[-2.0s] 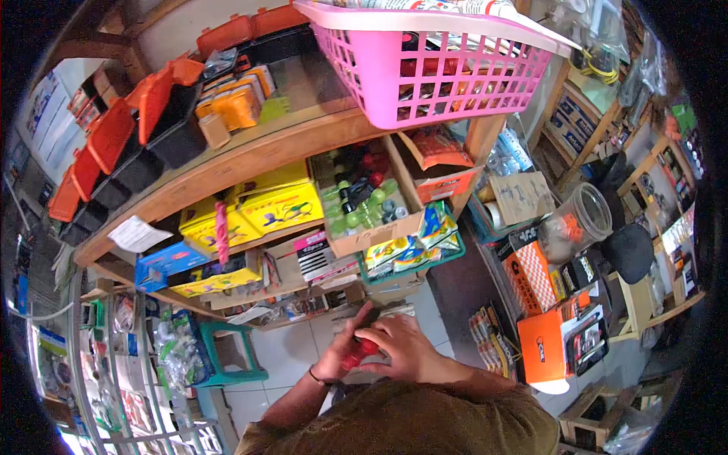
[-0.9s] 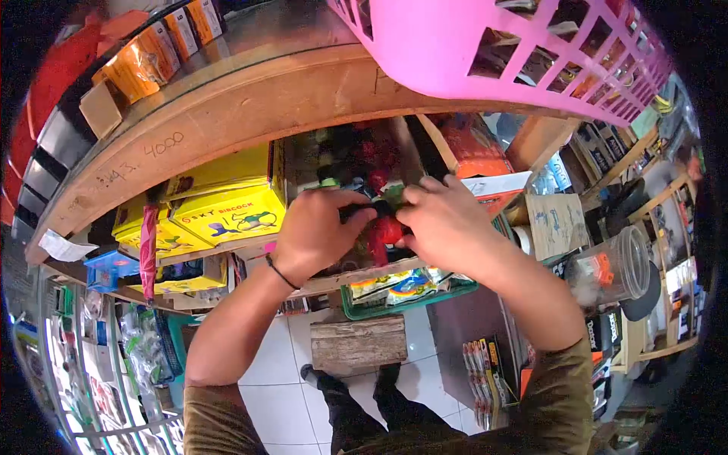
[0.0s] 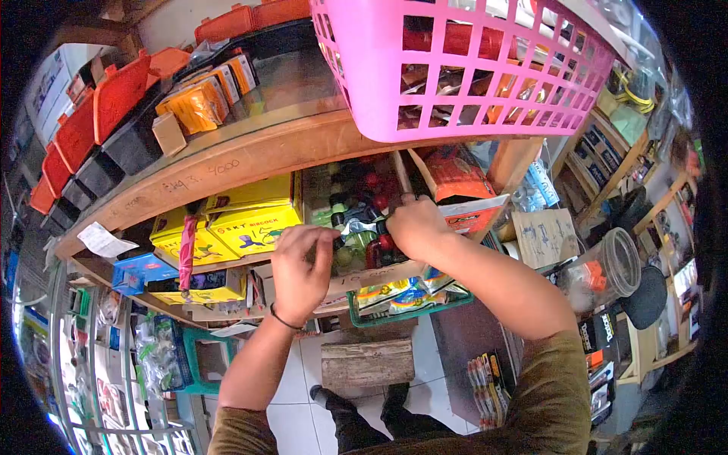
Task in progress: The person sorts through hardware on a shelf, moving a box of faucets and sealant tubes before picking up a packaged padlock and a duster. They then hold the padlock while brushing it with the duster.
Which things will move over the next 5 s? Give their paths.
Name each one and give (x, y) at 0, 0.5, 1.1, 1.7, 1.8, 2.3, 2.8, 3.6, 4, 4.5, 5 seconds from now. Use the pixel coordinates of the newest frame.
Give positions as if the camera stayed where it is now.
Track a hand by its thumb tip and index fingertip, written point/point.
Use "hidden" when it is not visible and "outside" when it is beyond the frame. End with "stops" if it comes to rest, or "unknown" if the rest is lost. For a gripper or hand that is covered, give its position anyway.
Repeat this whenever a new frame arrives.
cardboard box of faucets: (358, 225) (358, 225) (358, 225) (358, 210) stops
white sealant tube with red bands: hidden hidden outside outside outside outside outside outside outside outside (374, 24)
left hand: (327, 235)/(331, 236) (334, 288)/(319, 266) (360, 330)/(341, 299) (356, 278)/(339, 247) (354, 277)/(337, 247) (304, 434)/(295, 421) (327, 454)/(326, 428) unknown
right hand: (402, 233)/(405, 230) (398, 243)/(398, 227) (400, 338)/(416, 296) (377, 267)/(391, 229) (376, 263)/(391, 227) outside/(437, 447) (421, 454)/(428, 422) unknown

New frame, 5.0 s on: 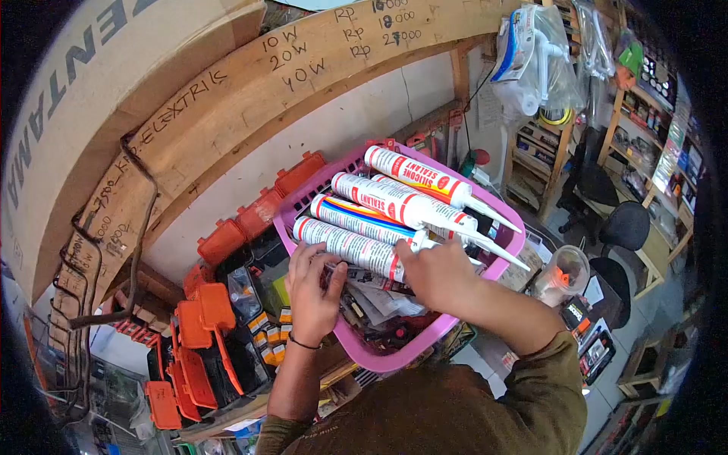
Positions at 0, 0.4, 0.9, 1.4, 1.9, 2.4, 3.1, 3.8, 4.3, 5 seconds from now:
white sealant tube with red bands: (350, 248) (350, 238) (352, 213) (404, 375) (394, 400) (452, 353) (434, 163) (429, 166) (418, 162) (418, 162)
sealant tube with blue and yellow stripes: (366, 222) (366, 222) (366, 222) (366, 222) (366, 222) (366, 222) (366, 222) (351, 220) (339, 225) (348, 209)
left hand: (345, 269)/(334, 260) (342, 269)/(326, 248) (333, 274)/(294, 248) (333, 352)/(295, 349) (325, 404)/(293, 389) (373, 386)/(333, 384) (395, 308)/(406, 282) (394, 259)/(407, 234) (393, 263)/(407, 237) (362, 253)/(378, 215)
right hand: (416, 279)/(410, 253) (403, 261)/(416, 249) (422, 260)/(442, 249) (537, 412)/(561, 410) (502, 433)/(528, 411) (522, 375)/(542, 351) (476, 186)/(501, 190) (480, 211)/(481, 199) (425, 230)/(417, 208) (420, 229)/(409, 198)

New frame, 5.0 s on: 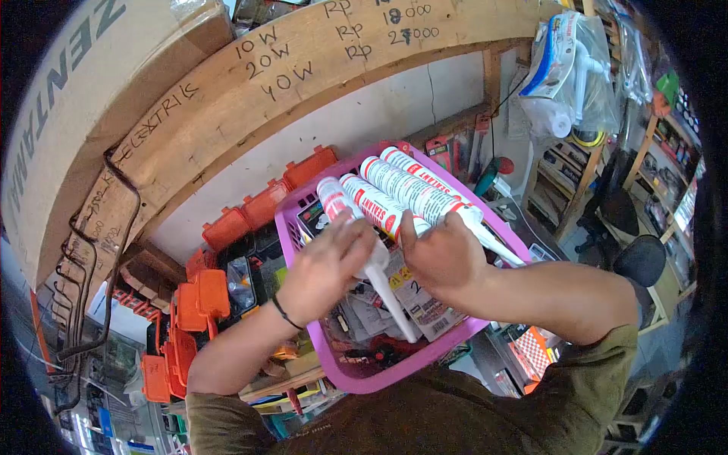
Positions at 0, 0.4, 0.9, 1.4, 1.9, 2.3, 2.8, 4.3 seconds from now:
sealant tube with blue and yellow stripes: (347, 218) (353, 190) (406, 177) (412, 176) (361, 147) (339, 141) (368, 144) (368, 203)
white sealant tube with red lettering: (378, 207) (396, 227) (403, 243) (411, 251) (390, 230) (386, 231) (388, 231) (410, 234)
left hand: (351, 272)/(371, 237) (349, 237)/(358, 200) (402, 202)/(421, 171) (404, 208)/(419, 166) (367, 172)/(373, 117) (349, 165)/(344, 118) (377, 167)/(373, 120) (380, 244)/(394, 225)
right hand: (418, 254)/(410, 218) (440, 277)/(428, 237) (435, 283)/(429, 246) (438, 279)/(427, 243) (440, 287)/(428, 246) (443, 290)/(425, 247) (442, 289)/(425, 249) (425, 268)/(430, 239)

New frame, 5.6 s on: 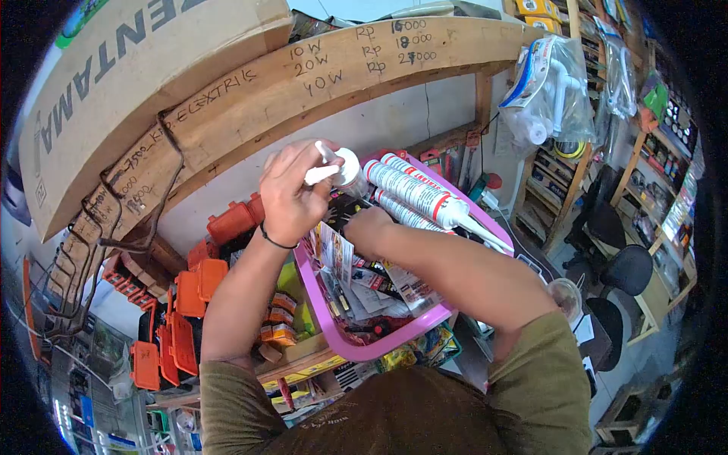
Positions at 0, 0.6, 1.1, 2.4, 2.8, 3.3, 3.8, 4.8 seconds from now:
sealant tube with blue and yellow stripes: (347, 171) (342, 150) (342, 146) (359, 144) (351, 155) (348, 172) (337, 169) (342, 176)
white sealant tube with red lettering: (316, 179) (316, 163) (322, 148) (340, 130) (333, 145) (327, 153) (312, 153) (318, 173)
packaged brass padlock: (345, 210) (344, 204) hidden (359, 218) (368, 223) (350, 227) (345, 228) (392, 261)
left hand: (335, 164)/(327, 151) (331, 144)/(321, 134) (333, 131)/(322, 116) (353, 124)/(348, 107) (341, 137)/(336, 121) (338, 144)/(330, 128) (321, 144)/(314, 131) (327, 168)/(323, 154)
right hand: (368, 247)/(368, 241) (346, 223)/(343, 217) (354, 199)/(354, 196) (392, 208)/(390, 206) (384, 215)/(390, 221) (370, 201)/(367, 208) (349, 222)/(358, 217) (419, 285)/(424, 251)

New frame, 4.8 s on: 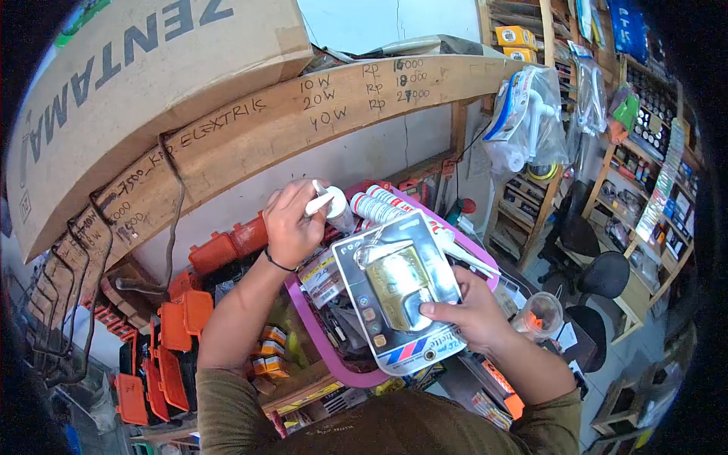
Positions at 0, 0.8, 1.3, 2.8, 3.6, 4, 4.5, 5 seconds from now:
sealant tube with blue and yellow stripes: (338, 209) (341, 217) (346, 227) (354, 230) (386, 317) hidden hidden hidden
white sealant tube with red lettering: (314, 206) (315, 231) (320, 249) (335, 239) (364, 325) hidden hidden hidden
packaged brass padlock: (398, 290) (429, 281) (440, 280) (441, 286) (400, 430) outside outside outside
left hand: (325, 202)/(323, 188) (336, 221)/(332, 212) (341, 237)/(339, 230) (363, 307)/(382, 266) (358, 428)/(356, 416) outside outside outside
right hand: (422, 311)/(422, 279) (443, 315)/(450, 272) (439, 319)/(463, 273) (451, 322)/(467, 284) (416, 443)/(412, 409) outside outside outside

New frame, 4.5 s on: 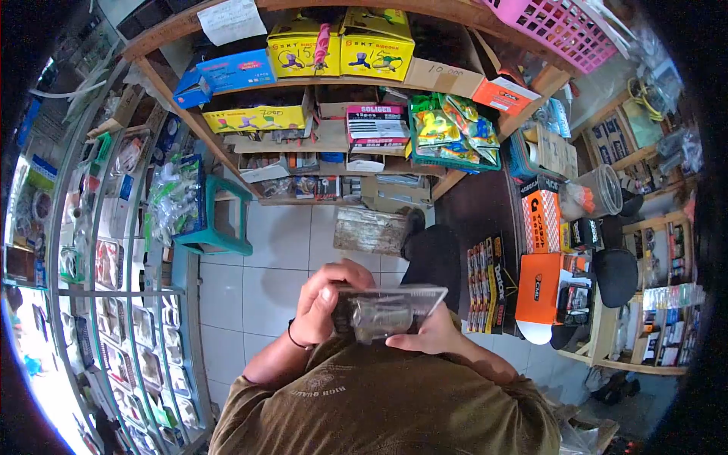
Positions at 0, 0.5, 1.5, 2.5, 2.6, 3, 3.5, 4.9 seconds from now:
packaged brass padlock: (384, 314) (421, 250) (364, 127) (322, 133) (324, 133) (337, 127) (322, 144) (317, 165)
left hand: (330, 283)/(358, 275) (404, 249)/(399, 221) (264, 149)/(329, 139) (249, 155)/(289, 117) (259, 145)/(300, 109) (277, 123)/(335, 93) (269, 136)/(321, 105) (263, 168)/(291, 131)
right hand: (387, 341)/(385, 300) (428, 263)/(423, 246) (388, 114)/(388, 102) (361, 134)/(350, 126) (365, 137)/(356, 133) (377, 151)/(364, 160) (455, 114)/(455, 115) (453, 204)/(451, 213)

